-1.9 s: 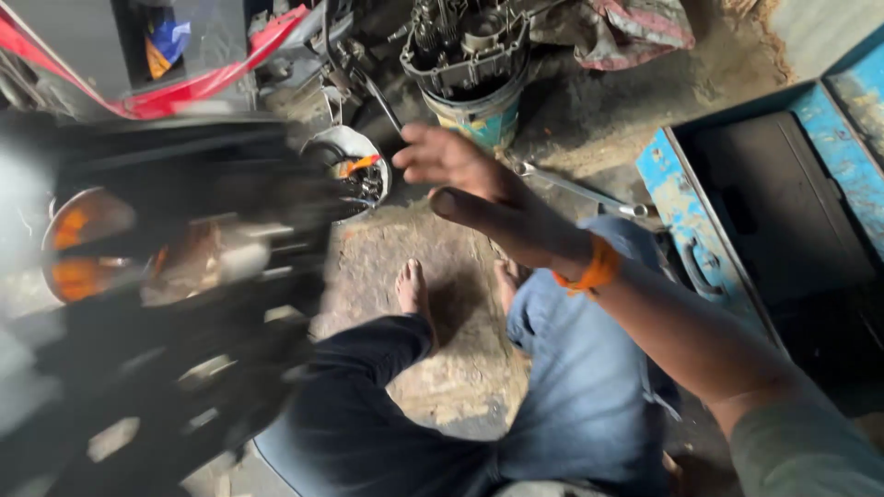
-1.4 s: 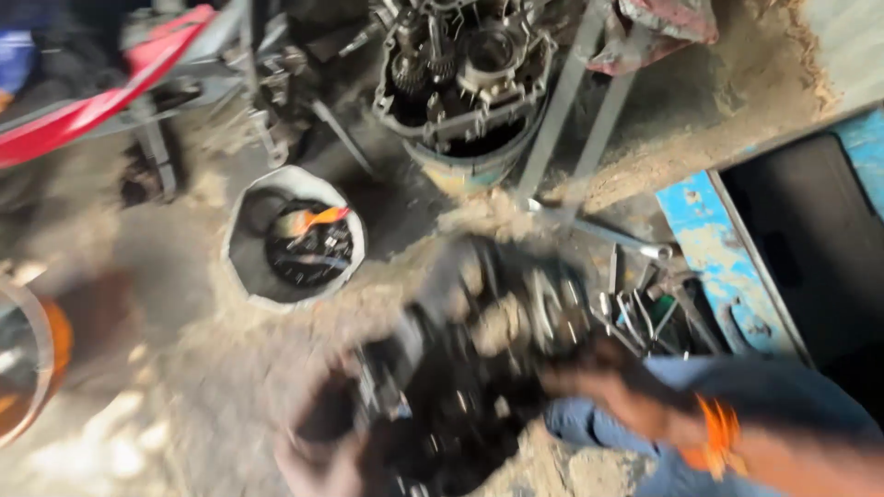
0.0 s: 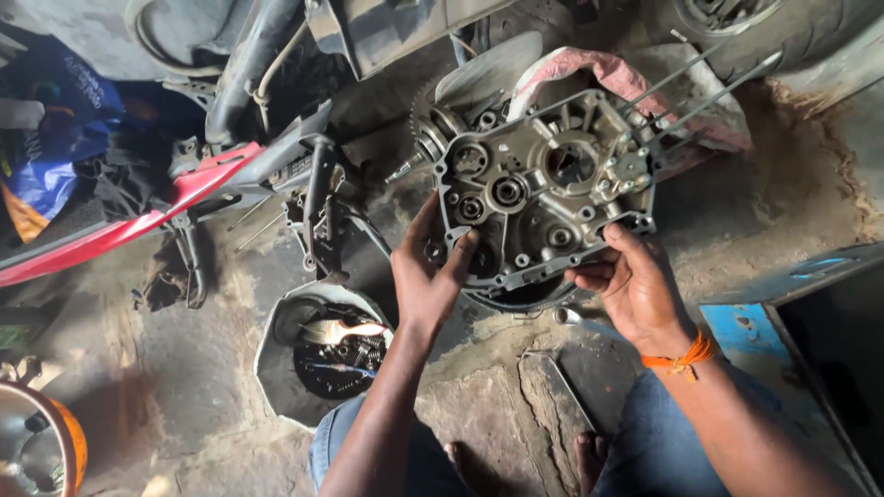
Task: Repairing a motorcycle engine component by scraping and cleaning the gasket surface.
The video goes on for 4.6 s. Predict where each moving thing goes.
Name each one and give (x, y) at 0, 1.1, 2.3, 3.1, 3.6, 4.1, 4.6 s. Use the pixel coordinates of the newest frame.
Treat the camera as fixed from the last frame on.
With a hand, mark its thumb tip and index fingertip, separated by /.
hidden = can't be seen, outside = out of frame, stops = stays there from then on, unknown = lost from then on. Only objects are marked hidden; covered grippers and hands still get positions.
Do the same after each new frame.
large dark crankcase half with bearings: (544, 186) (534, 194) (592, 179) stops
white tub with brush and small parts: (326, 356) (326, 356) (326, 356) (326, 356) (326, 356) (299, 384) (200, 418)
left hand: (470, 236)/(434, 193) (459, 247)/(418, 204) (419, 265)/(380, 239) outside (334, 484)/(353, 480) (337, 438)/(345, 434) (253, 452)/(267, 444)
right hand: (616, 232)/(595, 234) (604, 235)/(586, 246) (564, 420)/(585, 409) (555, 426)/(557, 395) (413, 359)/(414, 345) (347, 310)/(352, 286) (329, 235)/(342, 244)

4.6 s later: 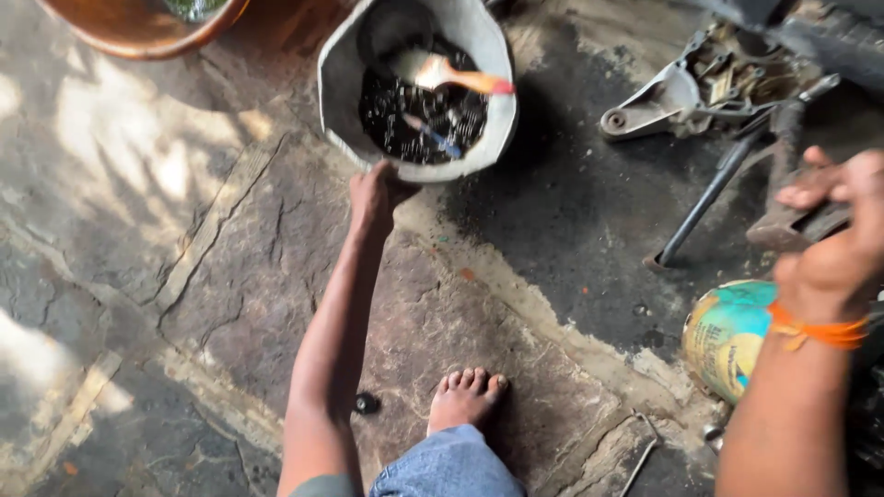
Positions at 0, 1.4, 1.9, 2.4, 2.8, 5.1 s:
white tub with brush and small parts: (417, 86) hidden (542, 112) stops
silver crankcase half with footrest bar: (725, 80) (674, 269) (730, 262) (700, 310) (716, 314) (701, 286)
left hand: (392, 162)/(401, 168) (452, 388)/(462, 374) (540, 393)/(555, 368) outside/(668, 456) outside (687, 478)/(681, 416)
right hand: (867, 175)/(840, 193) outside (780, 455)/(753, 485) (715, 490)/(685, 485) (670, 491)/(719, 461) unknown

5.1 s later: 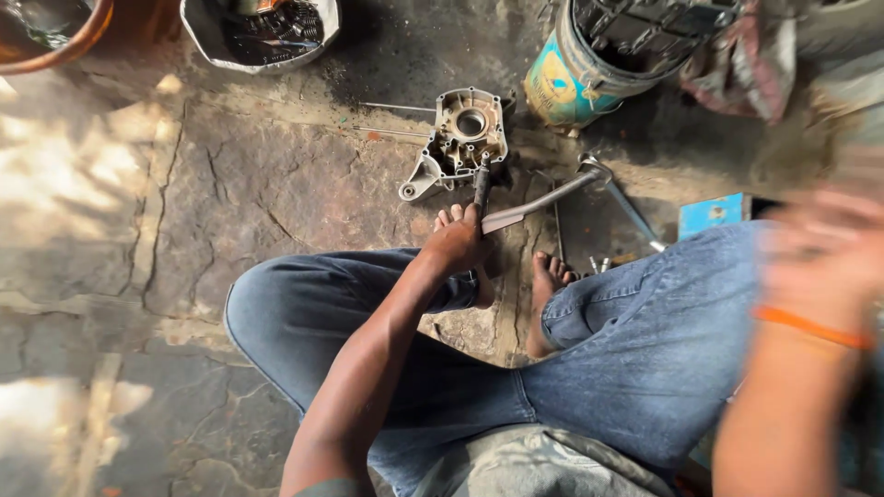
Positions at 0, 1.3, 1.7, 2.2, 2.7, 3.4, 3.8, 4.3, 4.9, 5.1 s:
flat metal scraper blade: hidden (492, 158) (483, 157) (483, 160) (484, 156) (471, 153) (459, 156) stops
left hand: (494, 240)/(474, 208) (483, 163)/(489, 155) (481, 165)/(487, 158) (482, 163)/(487, 160) (480, 165)/(488, 161) (475, 168)/(489, 167) stops

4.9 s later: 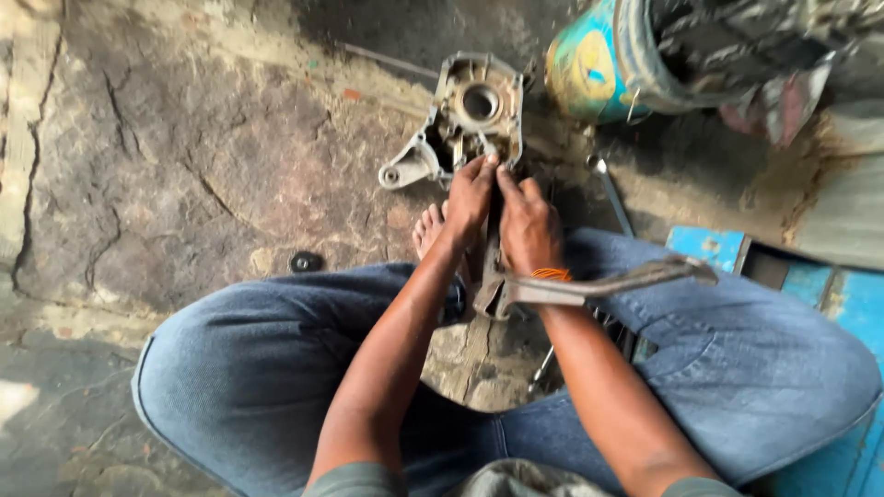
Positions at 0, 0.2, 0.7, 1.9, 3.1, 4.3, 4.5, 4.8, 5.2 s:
left hand: (495, 157)/(503, 158) (495, 157)/(500, 159) (491, 154)/(496, 155) (500, 152)/(499, 143) (497, 157)/(491, 146) (490, 161)/(487, 146) (490, 160)/(487, 144) stops
right hand: (516, 197)/(503, 169) (517, 195)/(505, 168) (517, 202)/(501, 166) (522, 199)/(512, 168) (497, 190)/(505, 181) (499, 199)/(504, 180) (501, 202)/(508, 178) (498, 184)/(504, 167) (496, 187)/(499, 174)

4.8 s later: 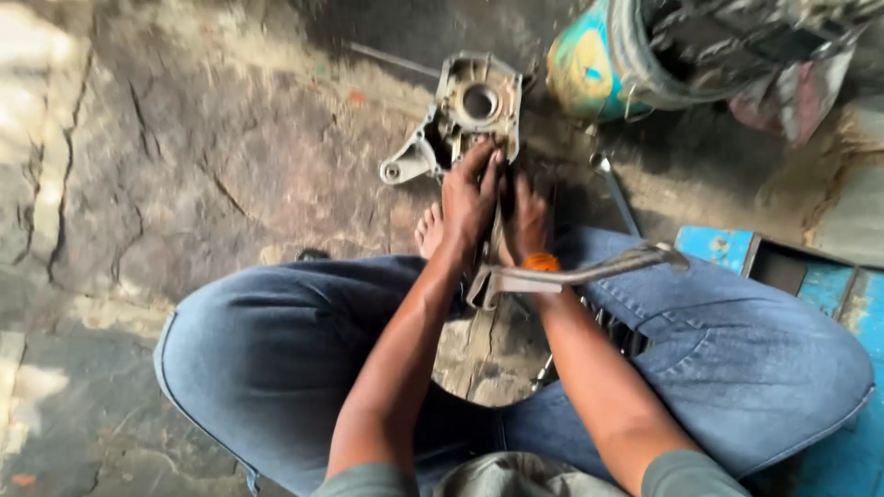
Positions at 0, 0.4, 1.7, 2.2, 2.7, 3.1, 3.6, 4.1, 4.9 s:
left hand: (499, 154)/(496, 138) (497, 157)/(494, 143) (494, 169)/(499, 160) (491, 166)/(501, 156) (481, 158)/(497, 165) (480, 159)/(469, 163) (488, 164)/(487, 162) (486, 167)/(480, 166) (485, 167)/(477, 163)
right hand: (509, 186)/(515, 170) (506, 188)/(509, 176) (510, 180)/(507, 164) (514, 178)/(504, 162) (522, 165)/(507, 155) (525, 164)/(506, 153) (542, 164)/(527, 160) (526, 156)/(517, 154) (526, 168)/(515, 169)

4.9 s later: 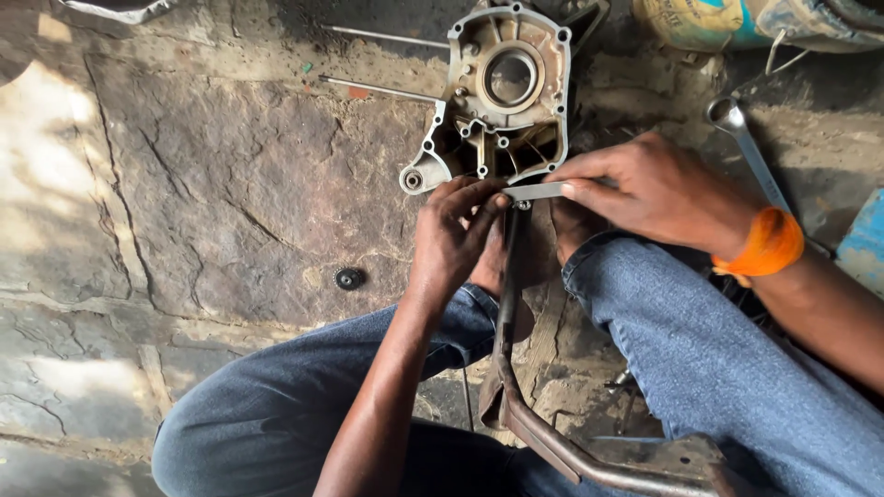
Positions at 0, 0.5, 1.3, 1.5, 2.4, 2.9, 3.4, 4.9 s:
silver crankcase half with footrest bar: (500, 104) (504, 100) (508, 109) (508, 110) (511, 115) stops
flat metal scraper blade: (536, 191) (529, 191) (518, 191) (527, 195) (505, 214) (532, 210) (519, 204) (529, 202)
left hand: (502, 200)/(496, 182) (501, 200)/(496, 184) (504, 202)/(461, 157) (522, 224)/(457, 174) (533, 240)/(521, 216) (545, 250)/(518, 204) (548, 265)/(506, 196) (536, 254)/(506, 210)
right hand: (569, 191)/(556, 181) (565, 191)/(551, 182) (555, 206)/(526, 182) (561, 214)/(536, 191) (547, 231)/(518, 210) (565, 229)/(534, 195) (555, 222)/(526, 196) (555, 228)/(525, 199)

